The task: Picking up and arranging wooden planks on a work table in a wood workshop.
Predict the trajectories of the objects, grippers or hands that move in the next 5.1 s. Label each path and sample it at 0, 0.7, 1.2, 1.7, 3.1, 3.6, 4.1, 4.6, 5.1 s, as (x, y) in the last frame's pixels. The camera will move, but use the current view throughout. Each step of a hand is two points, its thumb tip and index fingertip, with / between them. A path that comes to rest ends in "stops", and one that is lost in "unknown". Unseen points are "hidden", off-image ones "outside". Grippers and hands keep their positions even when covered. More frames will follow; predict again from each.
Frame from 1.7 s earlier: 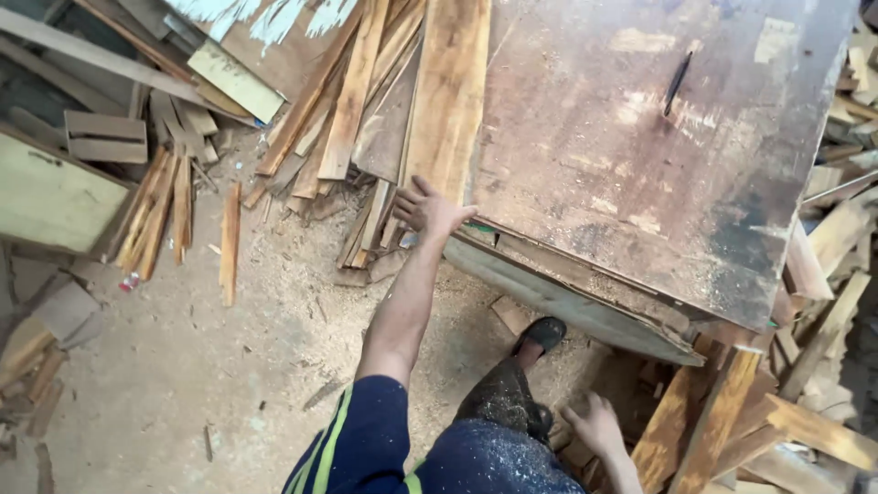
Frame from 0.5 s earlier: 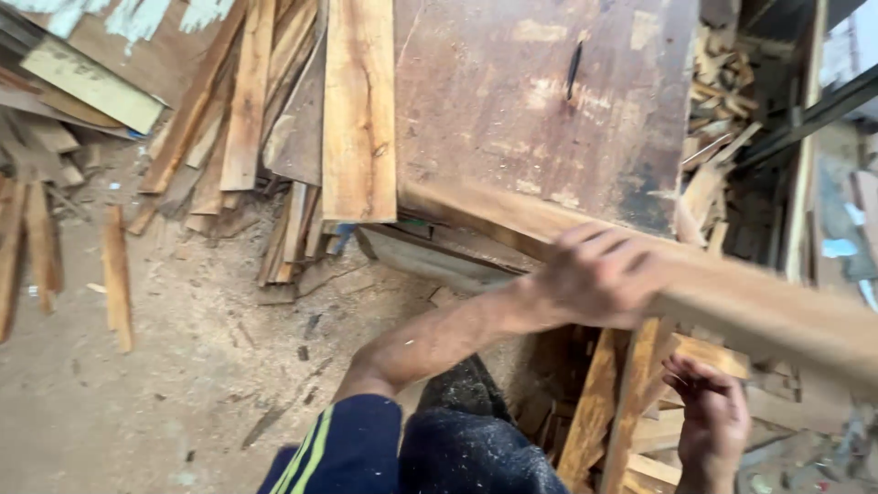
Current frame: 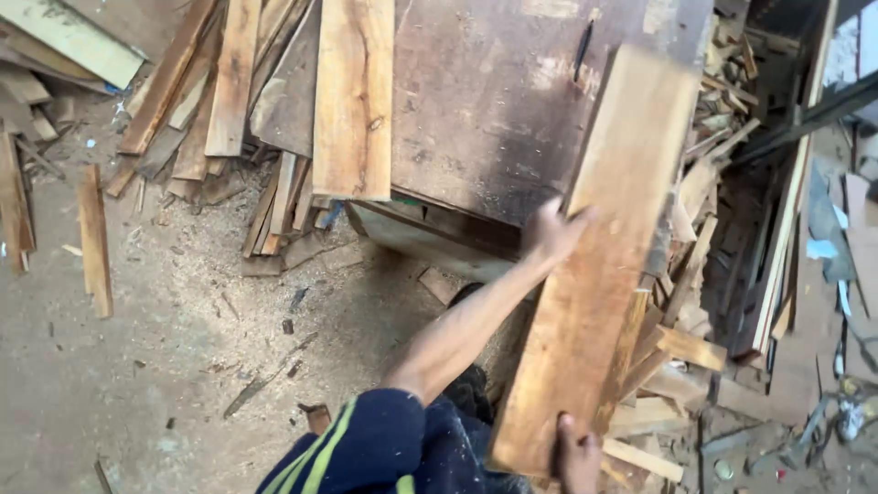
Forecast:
wooden plank: (597, 261) (558, 232) (558, 211) (560, 201) (574, 135) (577, 121) (581, 104) (576, 97) (579, 96)
left hand: (600, 209)/(576, 218) (482, 386)/(485, 330) (481, 361)/(486, 312) (484, 349)/(491, 300) (510, 266)/(514, 221) (516, 248)/(522, 207) (528, 232)/(526, 199) (519, 224)/(522, 192) (522, 217)/(526, 190)
right hand: (568, 415)/(569, 425) (554, 346)/(546, 374) (553, 330)/(549, 358) (559, 314)/(552, 343) (568, 286)/(574, 258) (572, 261)/(580, 238) (580, 247)/(584, 221) (575, 234)/(579, 210) (580, 230)/(582, 207)

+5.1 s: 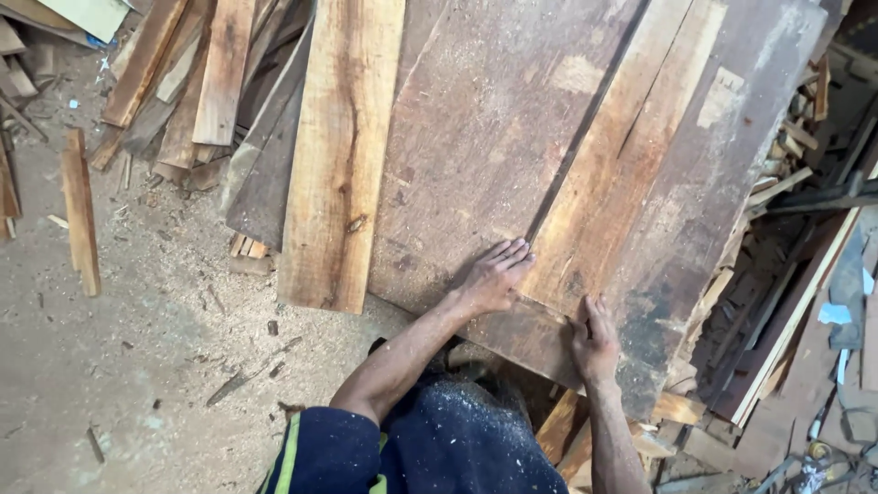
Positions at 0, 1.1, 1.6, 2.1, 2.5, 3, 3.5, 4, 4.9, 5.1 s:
wooden plank: (624, 148) (644, 109) (637, 98) (640, 89) (642, 78) (645, 58) (672, 40) (731, 18) (547, 343) (537, 333)
narrow wooden strip: hidden hidden hidden hidden hidden hidden (644, 4) outside (450, 175) (450, 175)
left hand: (519, 283)/(531, 255) (529, 243)/(550, 211) (540, 228)/(551, 194) (549, 215)/(556, 184) (551, 205)/(559, 169) (562, 183)/(566, 149) (565, 136)/(571, 101) (537, 99)/(512, 53) (531, 388)/(503, 322) (555, 419)/(535, 335)
right hand: (580, 321)/(589, 296) (599, 273)/(608, 252) (606, 256)/(612, 233) (610, 249)/(621, 221) (616, 233)/(632, 204) (618, 207)/(638, 177) (628, 166)/(640, 145) (655, 175)/(691, 171) (506, 452)/(510, 445) (496, 443)/(498, 436)

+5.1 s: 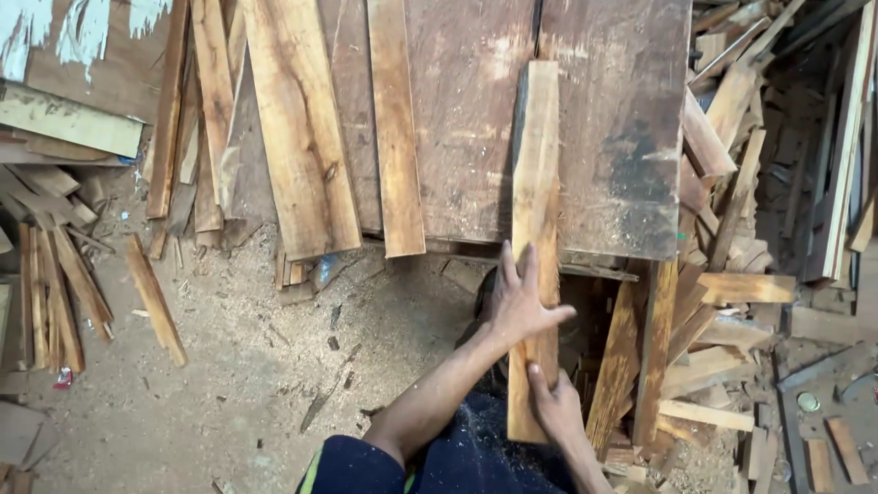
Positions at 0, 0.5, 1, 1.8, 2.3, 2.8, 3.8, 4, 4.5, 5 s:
wooden plank: (535, 247) (540, 221) (539, 211) (536, 187) (541, 181) (666, 330) (532, 235) (538, 218) (538, 182) (536, 190)
left hand: (574, 314)/(528, 243) (562, 290)/(530, 225) (561, 281)/(530, 217) (560, 241)/(530, 183) (563, 238)/(531, 175) (595, 241)/(623, 229) (558, 273)/(522, 210) (559, 258)/(530, 197) (556, 231)/(520, 170) (556, 218)/(519, 159)
right hand: (535, 367)/(544, 370) (533, 345)/(541, 350) (530, 338)/(540, 340) (531, 297)/(537, 307) (531, 292)/(536, 300) unknown

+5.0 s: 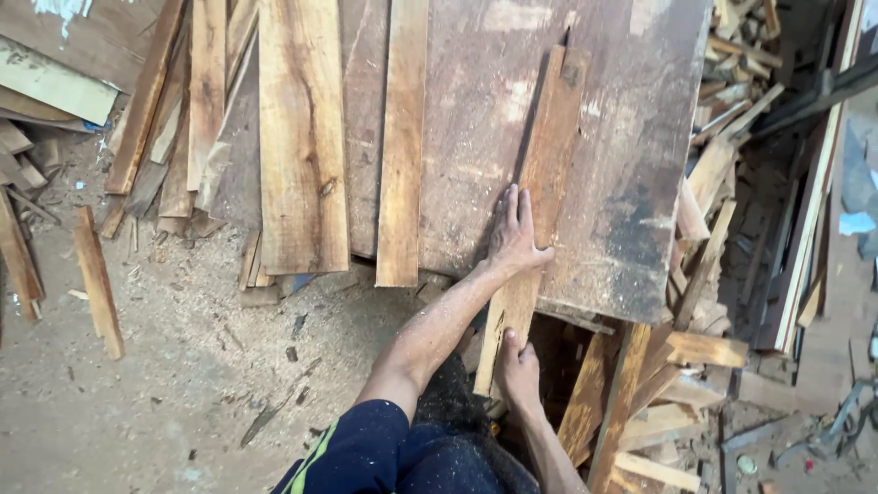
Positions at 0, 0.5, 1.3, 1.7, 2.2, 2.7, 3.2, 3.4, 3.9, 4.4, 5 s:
wooden plank: (535, 220) (538, 280) (642, 243) (646, 211) (629, 143) (634, 128) (639, 200) (640, 241) (633, 272) (828, 264) (644, 213)
small wood offcut: hidden hidden hidden hidden hidden hidden (496, 184) (493, 209) (471, 179) hidden hidden
left hand: (552, 250)/(521, 187) (555, 308)/(524, 238) (497, 228)/(490, 160) (491, 213)/(485, 181) (496, 153)/(494, 122) (506, 130)/(503, 104) (495, 193)/(484, 177) (491, 226)/(481, 204) (467, 183)/(465, 199) (633, 153)/(627, 113) (489, 231)/(476, 184)
right hand: (510, 331)/(510, 345) (507, 413)/(523, 398) (769, 325)/(797, 308) (563, 236)/(574, 203) (572, 175)/(581, 147) (583, 151)/(588, 129) (563, 236)/(570, 190) (556, 266)/(562, 218) (570, 304)/(565, 252) (749, 295)/(753, 255) (726, 230)/(694, 222)

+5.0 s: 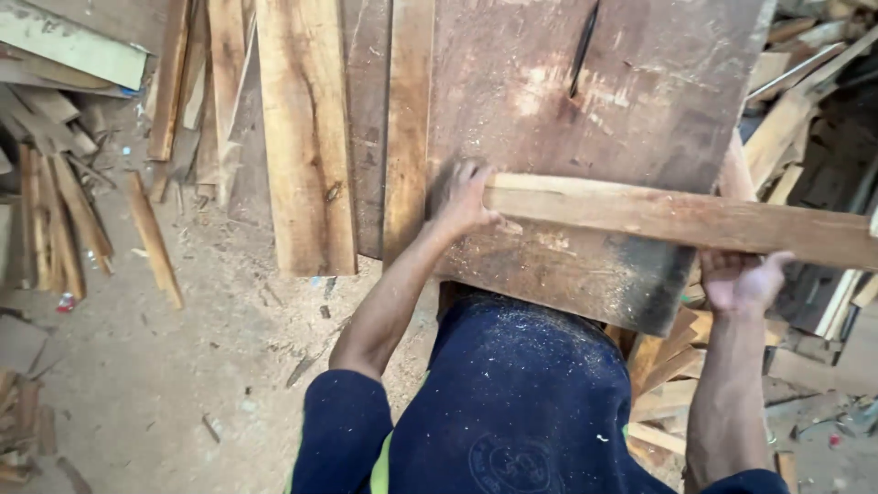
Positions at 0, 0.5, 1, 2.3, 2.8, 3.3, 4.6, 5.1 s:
wooden plank: (686, 220) (670, 205) (665, 160) (657, 271) (585, 225) (173, 163) (108, 270) (108, 270)
narrow wooden strip: (407, 123) (407, 123) (407, 123) (407, 123) (407, 123) (407, 123) (570, 290) (571, 316)
left hand: (502, 225)/(493, 169) (503, 196)/(496, 134) (517, 134)/(514, 87) (473, 144)/(473, 128) (520, 280)/(498, 239) (170, 197)/(146, 222) (560, 388)/(541, 344) (554, 397)/(589, 375)
right hand: (786, 248)/(748, 228) (620, 220)/(630, 178) (629, 166)/(642, 132) (603, 281)/(602, 244) (571, 273)/(550, 251) (510, 301)/(500, 273) (553, 418)/(548, 414) outside

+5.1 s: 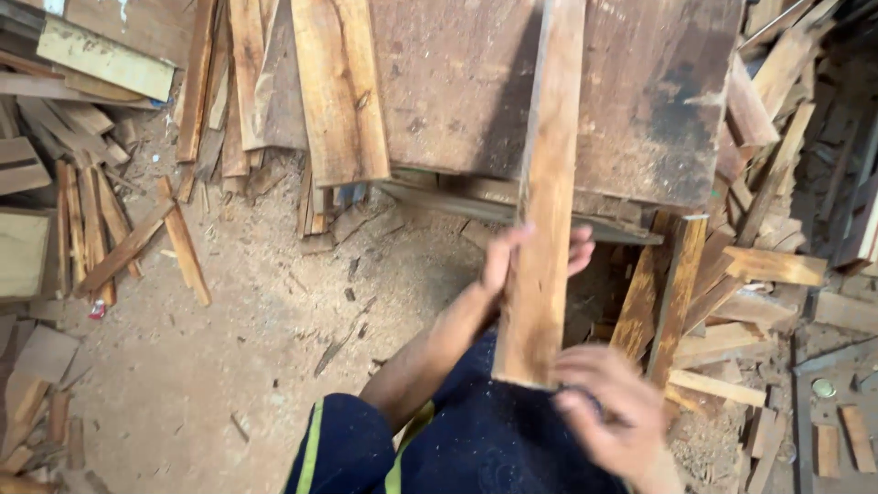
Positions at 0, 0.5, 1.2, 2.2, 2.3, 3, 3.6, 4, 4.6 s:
narrow wooden strip: (549, 172) (563, 157) (560, 143) (562, 125) (561, 126) (563, 209) (714, 155) (568, 197) (567, 140)
left hand: (537, 233)/(576, 233) (557, 188)/(570, 180) (571, 240)/(531, 173) (575, 210)/(535, 149) (575, 207)/(536, 146) (535, 202)/(547, 175) (668, 249)/(637, 236) (588, 254)/(555, 183) (581, 204)/(555, 137)
right hand: (559, 391)/(562, 361) (567, 311)/(564, 279) (541, 289)/(542, 304) (542, 264)/(549, 275) (543, 261)/(549, 272) (557, 317)/(553, 316) (569, 364)/(599, 352) (537, 333)/(551, 355) (532, 286)/(546, 305)

